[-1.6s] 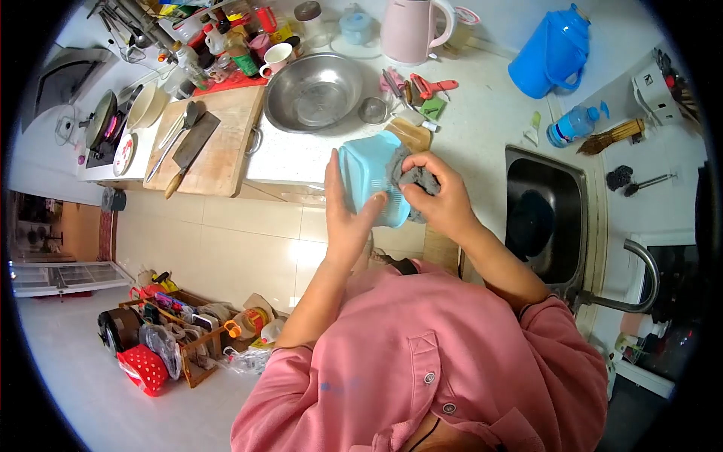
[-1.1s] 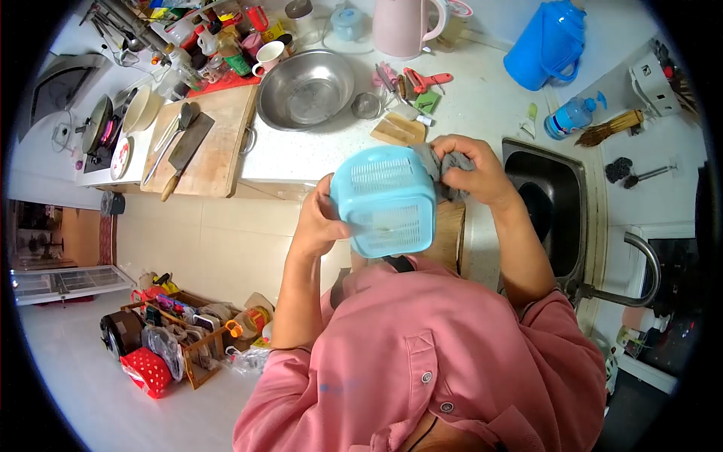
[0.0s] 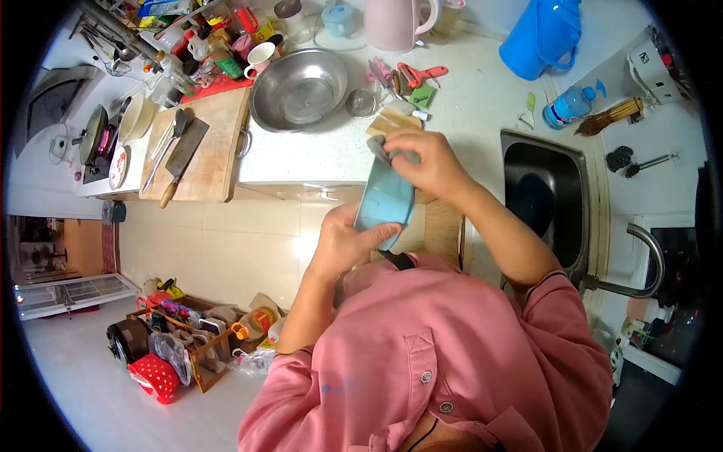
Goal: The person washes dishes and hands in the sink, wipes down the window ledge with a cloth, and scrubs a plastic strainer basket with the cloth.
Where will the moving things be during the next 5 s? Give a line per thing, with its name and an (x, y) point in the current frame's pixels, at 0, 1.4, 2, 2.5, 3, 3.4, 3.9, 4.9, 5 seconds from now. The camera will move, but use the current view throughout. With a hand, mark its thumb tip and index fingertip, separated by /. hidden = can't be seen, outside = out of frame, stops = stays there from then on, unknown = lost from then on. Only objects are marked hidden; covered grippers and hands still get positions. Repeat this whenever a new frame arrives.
light blue plastic strainer basket: (386, 199) (357, 213) (384, 228) (376, 203) (372, 195) (358, 193) (354, 194) (371, 203) (370, 207)
gray cleaning cloth: (389, 151) (406, 182) (404, 189) (427, 168) (411, 164) (378, 157) (371, 158) (403, 168) (393, 169)
left hand: (394, 226)/(388, 210) (296, 186)/(315, 186) (355, 178)/(362, 200) (348, 171)/(357, 197) (317, 178)/(334, 208) (309, 174)/(327, 203) (311, 178)/(326, 207) (324, 171)/(329, 199) (324, 168)/(330, 199)
right hand: (394, 170)/(384, 158) (383, 172)/(378, 172) (386, 195)/(384, 184) (373, 184)/(379, 174) (398, 134)/(399, 134) (372, 133)/(374, 123) (360, 167)/(369, 161) (393, 169)/(388, 159) (384, 173)/(379, 162)

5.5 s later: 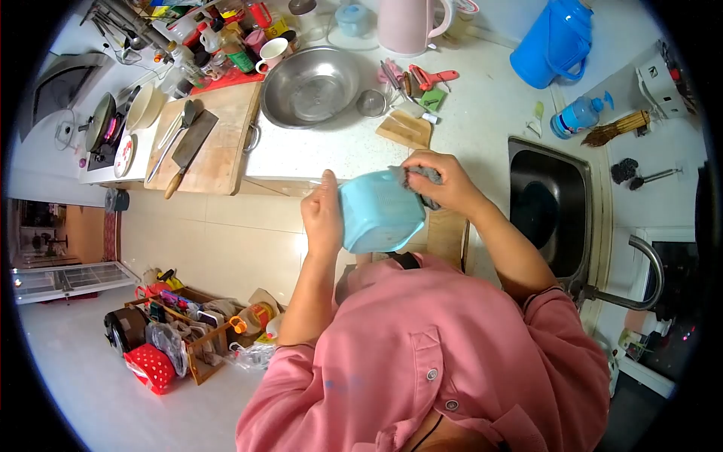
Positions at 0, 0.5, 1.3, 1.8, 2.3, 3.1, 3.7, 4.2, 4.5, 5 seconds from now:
light blue plastic strainer basket: (381, 210) (362, 210) (372, 189) (374, 206) (366, 189) (366, 180) (366, 187) (344, 172) (354, 167) (361, 180)
gray cleaning cloth: (420, 181) (377, 169) (425, 161) (408, 168) (370, 176) (391, 164) (375, 174) (398, 197) (378, 197) (399, 147)
left hand: (324, 172)/(333, 208) (327, 168)/(337, 202) (305, 174)/(325, 194) (315, 172)/(338, 191) (311, 160)/(340, 166) (322, 169)/(345, 164) (317, 173)/(341, 166) (287, 173)/(309, 161) (311, 172)/(333, 166) (306, 172)/(330, 165)
right hand: (409, 179)/(402, 170) (376, 190)/(370, 176) (411, 159)/(403, 149) (400, 172)/(396, 159) (377, 173)/(376, 158) (379, 167)/(381, 158) (378, 175)/(374, 163) (390, 201)/(388, 193) (366, 190)/(367, 183) (394, 150)/(396, 136)

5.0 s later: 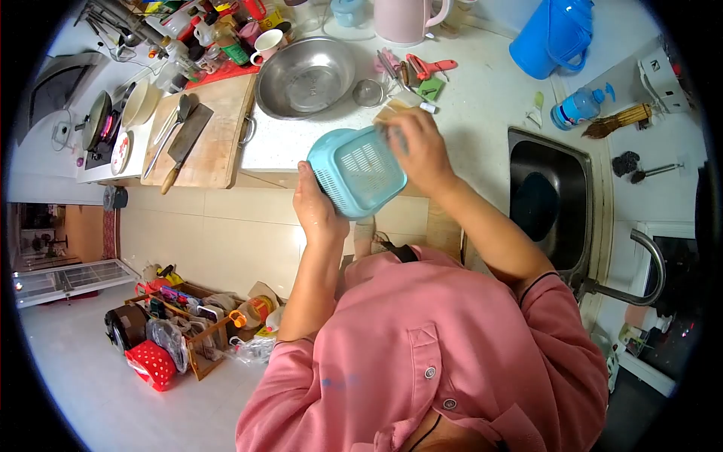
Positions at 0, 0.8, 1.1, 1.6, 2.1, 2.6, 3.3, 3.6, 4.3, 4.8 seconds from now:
light blue plastic strainer basket: (357, 171) (376, 144) (368, 145) (367, 158) (380, 163) (392, 168) (387, 166) stops
gray cleaning cloth: (395, 136) (416, 149) (399, 182) (403, 178) (427, 143) (399, 178) (393, 172) (393, 166) (394, 162) (397, 177)
left hand: (300, 163)/(324, 156) (322, 159)/(325, 147) (372, 160)/(359, 144) (338, 173)/(352, 151) (362, 181)/(364, 155) (379, 202)/(363, 165) (376, 203)/(358, 166) (374, 202)/(356, 162) (369, 201)/(354, 162) (367, 199)/(355, 163)
right hand: (390, 139)/(392, 125) (414, 155)/(417, 140) (397, 182)/(398, 165) (407, 180)/(407, 162) (405, 157)/(402, 152) (390, 172)/(386, 165) (390, 181)/(387, 178) (393, 179)/(390, 177) (391, 178)/(391, 177) (385, 174)/(393, 172)

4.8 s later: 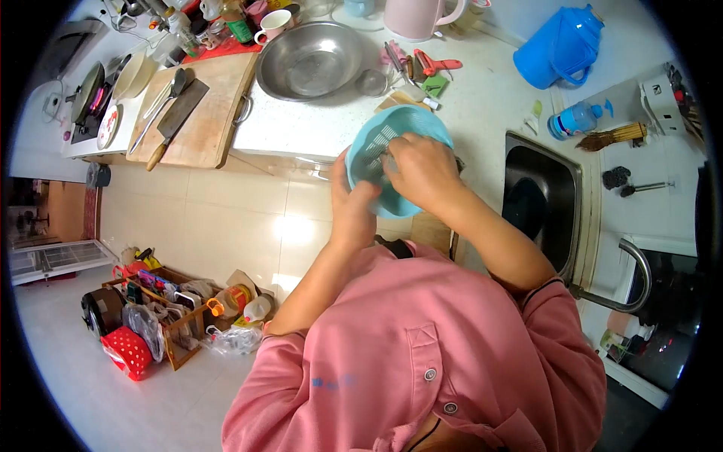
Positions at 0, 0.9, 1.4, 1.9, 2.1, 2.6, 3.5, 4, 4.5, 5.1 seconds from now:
light blue plastic strainer basket: (392, 157) (375, 153) (379, 159) (380, 157) (381, 159) (386, 157) (386, 159) (375, 157) (359, 158) (355, 161)
gray cleaning cloth: (402, 166) (445, 174) hidden hidden hidden hidden (403, 183) (414, 184) (425, 184) (419, 184)
left hand: (371, 185)/(360, 149) (351, 183)/(360, 151) (357, 185)/(348, 152) (360, 188)/(347, 153) (362, 190)/(345, 153) (360, 187)/(346, 147) (362, 188)/(345, 148) (346, 184)/(341, 154) (329, 189)/(337, 166) (326, 193)/(327, 164)
right hand: (391, 163)/(398, 161) (420, 164)/(416, 149) (399, 173)/(381, 159) (397, 172)/(382, 162) (394, 180)/(380, 169) (398, 177)/(385, 159) (394, 178)/(380, 157) (374, 183)/(367, 162) (360, 183)/(356, 169) (356, 185)/(345, 164)

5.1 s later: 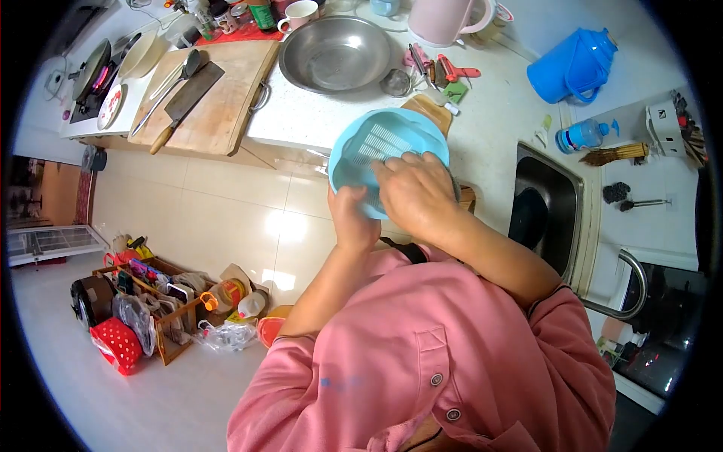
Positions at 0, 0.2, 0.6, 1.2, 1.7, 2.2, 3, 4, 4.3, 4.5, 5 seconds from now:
light blue plastic strainer basket: (387, 158) (388, 157) (390, 157) (397, 155) (402, 157) stops
left hand: (357, 189)/(357, 159) (358, 189)/(356, 156) (359, 188)/(357, 156) (368, 183)/(367, 155) (375, 179)/(370, 151) stops
right hand: (391, 182)/(380, 161) (392, 181)/(381, 158) (392, 180)/(386, 161) (398, 179)/(391, 160) (409, 174)/(400, 157) (413, 178)/(401, 161) (416, 178)/(403, 161) (415, 180)/(398, 160) (415, 178)/(399, 157) (413, 179)/(398, 160) (410, 173)/(403, 159)

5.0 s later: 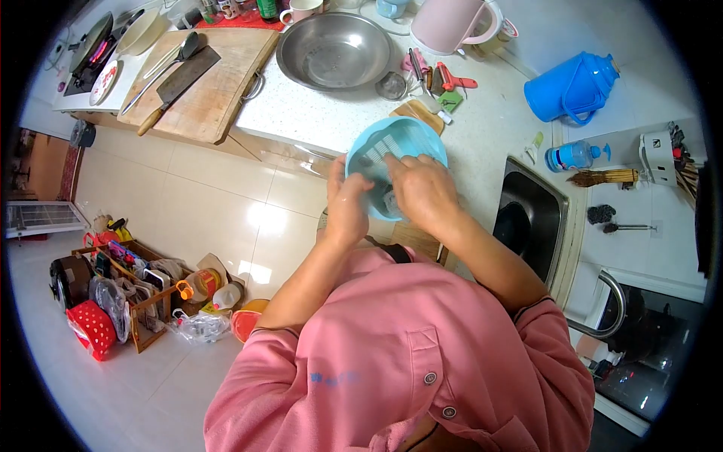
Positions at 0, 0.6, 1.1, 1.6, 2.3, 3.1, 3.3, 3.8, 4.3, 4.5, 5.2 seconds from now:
light blue plastic strainer basket: (394, 165) (394, 158) (396, 153) (395, 162) (408, 188) (388, 152) (386, 149) (384, 151) (401, 135) (408, 154) (410, 185)
gray cleaning cloth: hidden (371, 145) (383, 142) (374, 171) (427, 120) (414, 191) (411, 191) (438, 173) (444, 175) (462, 169) (426, 151)
left hand: (363, 178)/(361, 154) (358, 157)/(362, 149) (377, 158)/(364, 149) (373, 172)/(363, 157) (379, 178)/(383, 150) (355, 169)/(346, 132) (359, 163)/(346, 135) (357, 165)/(356, 149) (408, 192)/(416, 164) (395, 177)/(397, 169) (380, 155)/(382, 178)
right hand: (398, 180)/(392, 164) (396, 160)/(392, 141) (384, 155)/(389, 142) (379, 182)/(381, 172) (417, 151)/(401, 119) (410, 168)/(403, 170) (408, 172)/(409, 164) (426, 164)/(438, 151) (437, 161)/(440, 154) (459, 148)/(457, 141) (418, 152)/(423, 143)

